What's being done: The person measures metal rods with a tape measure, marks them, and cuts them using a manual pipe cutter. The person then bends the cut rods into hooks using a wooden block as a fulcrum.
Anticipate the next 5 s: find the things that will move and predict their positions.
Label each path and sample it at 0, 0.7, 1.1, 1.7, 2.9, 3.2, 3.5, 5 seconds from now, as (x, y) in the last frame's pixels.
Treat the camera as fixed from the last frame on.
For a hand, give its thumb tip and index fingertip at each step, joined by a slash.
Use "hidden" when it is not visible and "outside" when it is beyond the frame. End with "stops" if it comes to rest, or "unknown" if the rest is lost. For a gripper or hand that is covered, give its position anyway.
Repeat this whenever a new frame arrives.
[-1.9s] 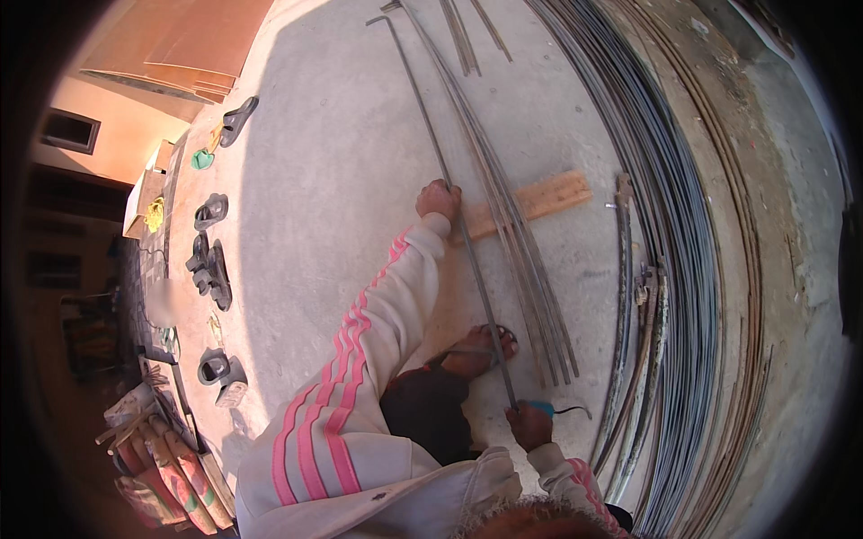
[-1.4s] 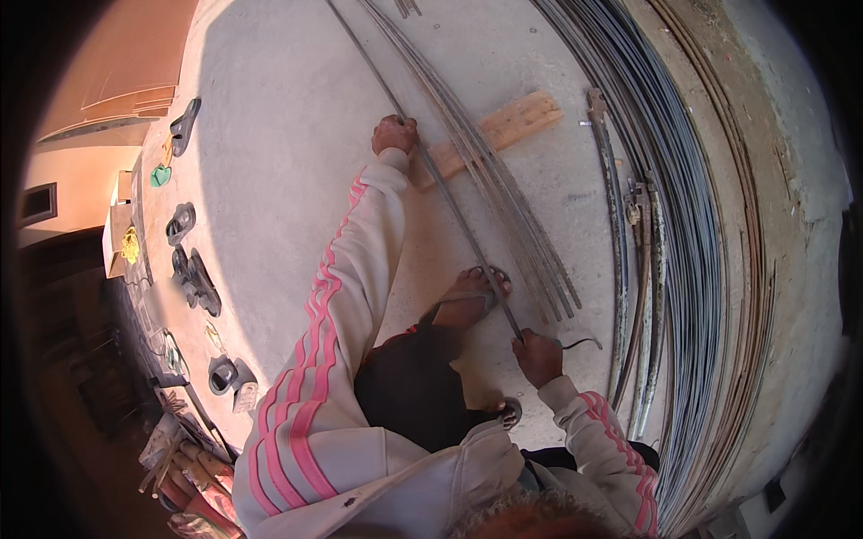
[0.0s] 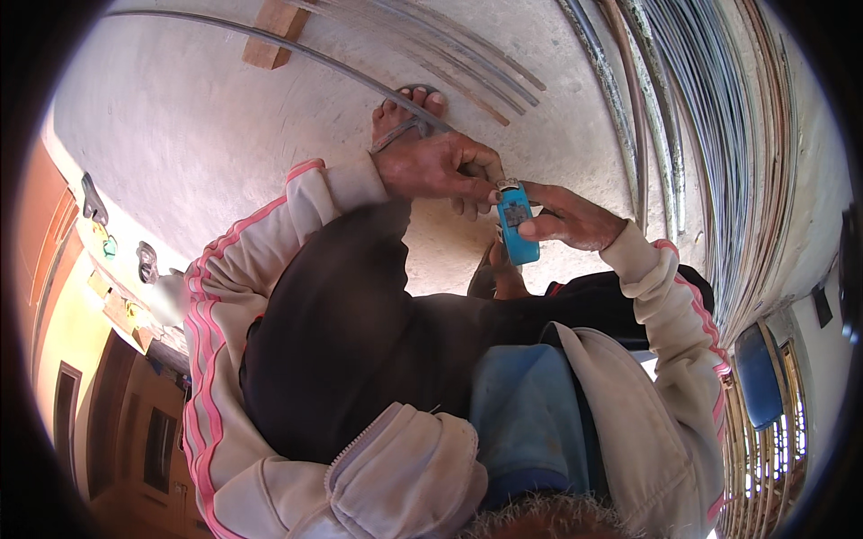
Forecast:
blue tape measure: (516, 224) (548, 227) (556, 224) (543, 212) (522, 218) (521, 213) (522, 211) (544, 193)
left hand: (497, 204)/(491, 196) (450, 166)/(454, 166) (452, 152)/(456, 158) (452, 149)/(459, 132) (445, 154)/(454, 143) (446, 149)/(456, 126) (447, 148)/(458, 115) (445, 127)/(424, 126)
right hand: (517, 227)/(502, 210) (518, 193)/(524, 215) (526, 196)/(524, 202) (529, 175)/(530, 179) (512, 181)/(513, 187) (511, 174)/(513, 180) (510, 173)/(515, 179) (542, 163)/(544, 163)

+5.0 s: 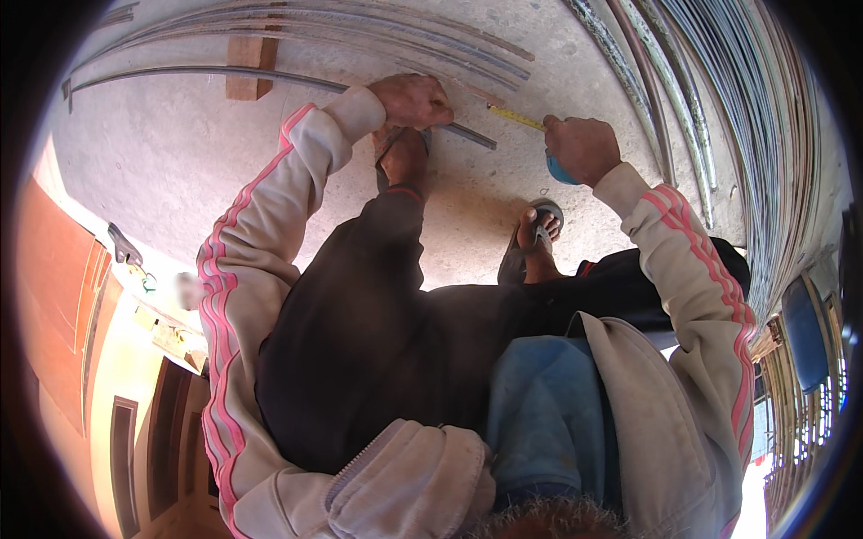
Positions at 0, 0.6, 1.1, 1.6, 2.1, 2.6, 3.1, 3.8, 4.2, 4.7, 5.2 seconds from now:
blue tape measure: (560, 167) (565, 153) (574, 148) (582, 142) stops
white chalk piece: hidden hidden (523, 125) (482, 114) (466, 121) (459, 125) (462, 120) (466, 119) (458, 139) (461, 118) (462, 116)
left hand: (443, 117)/(423, 119) (448, 114)/(426, 117) (447, 115)/(425, 120) (449, 119)/(437, 118) (448, 126)/(438, 126) (449, 122)/(440, 123) (446, 124)/(440, 125) (448, 122)/(448, 119) stops
right hand: (553, 135)/(556, 134) (564, 131)/(571, 123) (524, 137)/(511, 122) (484, 126)/(477, 115) (477, 125)/(473, 126) (471, 125)/(469, 135) (471, 121)/(474, 133) (474, 118)/(473, 129) (467, 128)/(467, 143) (471, 113)/(468, 125) (472, 111)/(473, 123)

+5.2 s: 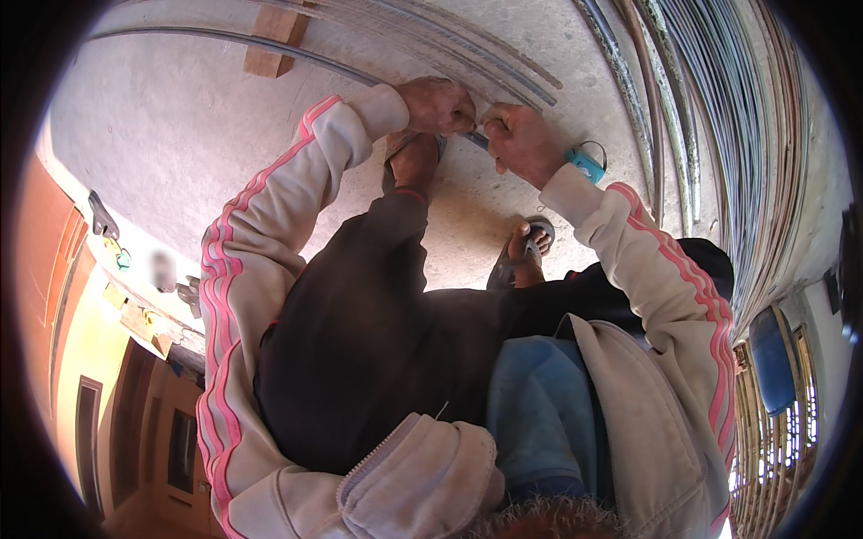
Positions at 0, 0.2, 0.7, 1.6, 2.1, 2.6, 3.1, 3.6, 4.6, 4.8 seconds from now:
straight steel rod: (299, 53) (298, 52) (308, 53) (292, 46) (311, 48) (254, 44) (216, 48) (234, 4) (258, 6) (250, 11)
steel rod with hooked end: (294, 54) (292, 54) (296, 59) (292, 53) (236, 33) stops
left hand: (465, 129)/(464, 127) (462, 131)/(463, 129) (472, 127)/(460, 121) (235, 30)/(245, 40) (226, 28)/(236, 35) (201, 43)/(211, 40) (175, 31)/(184, 30) outside (282, 21)/(318, 18) (270, 22)/(305, 32)
right hand: (491, 125)/(489, 137) (487, 126)/(483, 138) (509, 158)/(525, 166) (495, 159)/(513, 150) (603, 62)/(597, 51) (494, 189)/(487, 179) (487, 160)/(494, 168) (476, 142)/(492, 156) (476, 144)/(492, 167) (479, 141)/(485, 152)

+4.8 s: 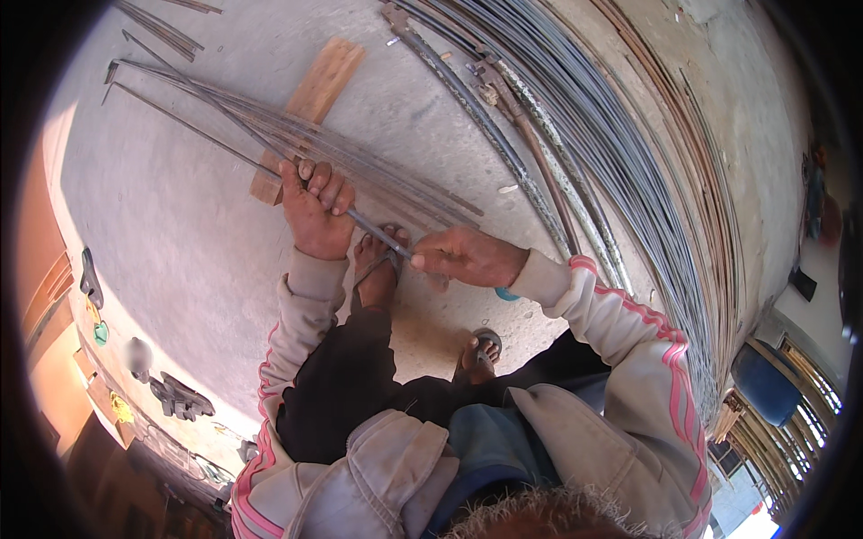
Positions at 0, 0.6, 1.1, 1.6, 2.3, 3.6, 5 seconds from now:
straight steel rod: (274, 148) (304, 160) outside outside hidden hidden (98, 73)
white bending bar with blue jaw: (560, 155) (555, 145) (655, 166) (518, 128) (441, 108) (347, 171) (389, 194)
left hand: (282, 160)/(305, 174) (269, 129)/(298, 143) outside outside unknown
right hand: (421, 260)/(427, 270) (560, 152)/(565, 131) (682, 235)/(649, 234) (529, 228)/(554, 206) (482, 210)/(516, 197) (411, 237)/(442, 199) (430, 254)/(458, 232)

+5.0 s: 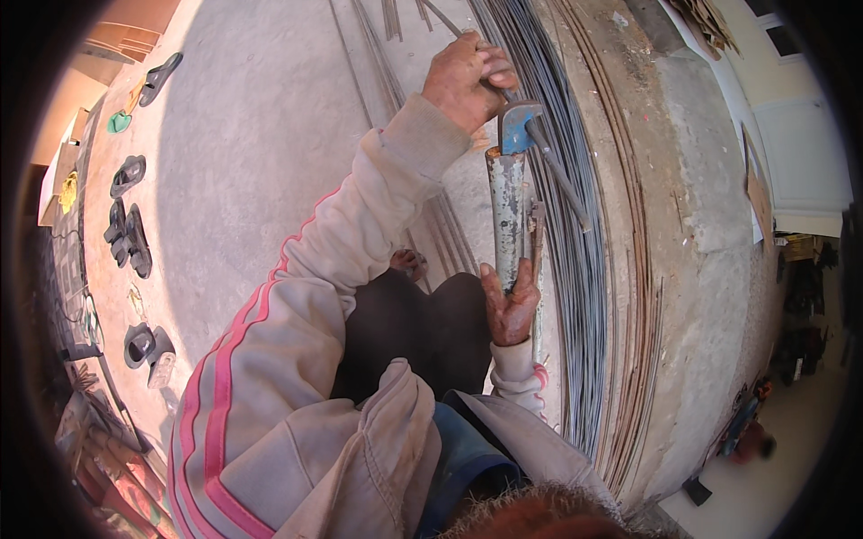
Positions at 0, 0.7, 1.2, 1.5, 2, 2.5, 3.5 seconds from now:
straight steel rod: (461, 36) (453, 54) (461, 65) (484, 95) (489, 106) (486, 136) (483, 146)
white bending bar with blue jaw: (508, 222) (493, 237) (486, 231) (493, 238) (478, 244) (467, 261) (508, 266)
rusty brown bending bar: (538, 249) (538, 249) (538, 249) (538, 249) (538, 249) (538, 249) (597, 261)
left hand: (485, 39)/(479, 47) (475, 64)/(474, 78) (481, 65)/(497, 91) (535, 116)/(529, 132) (535, 127)/(526, 131) (516, 151)/(511, 157) (522, 177)/(504, 191)
right hand: (487, 266)/(503, 266) (475, 281)/(490, 283) (477, 278)/(491, 282) (478, 280)/(494, 279) (502, 336)/(479, 340) (492, 355)/(469, 369) (566, 377)/(570, 354)

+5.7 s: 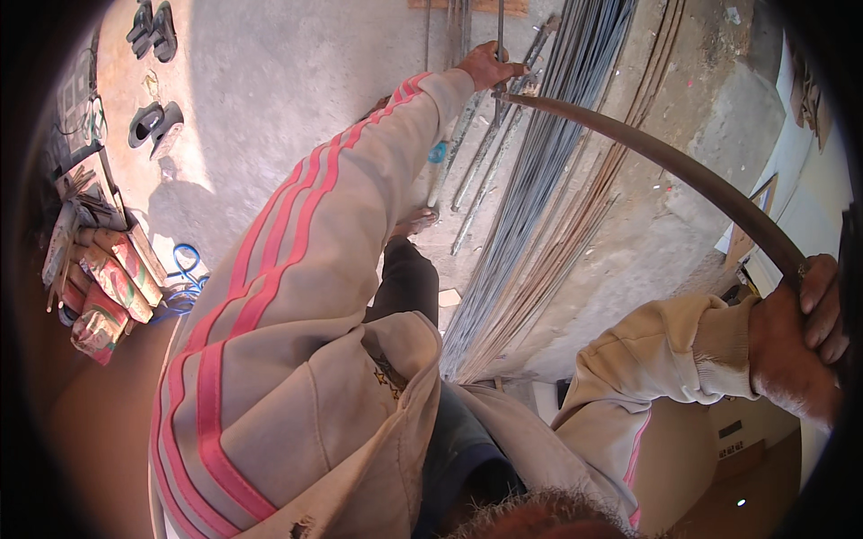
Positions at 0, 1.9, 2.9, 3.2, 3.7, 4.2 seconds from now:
rusty brown bending bar: hidden (645, 248) (567, 288) (565, 279) (543, 235) (513, 225)
left hand: (528, 74)/(495, 52) (515, 60)/(512, 57) (517, 56)/(513, 56) (520, 64)/(519, 59) (528, 74)/(515, 66) (524, 60)/(514, 61)

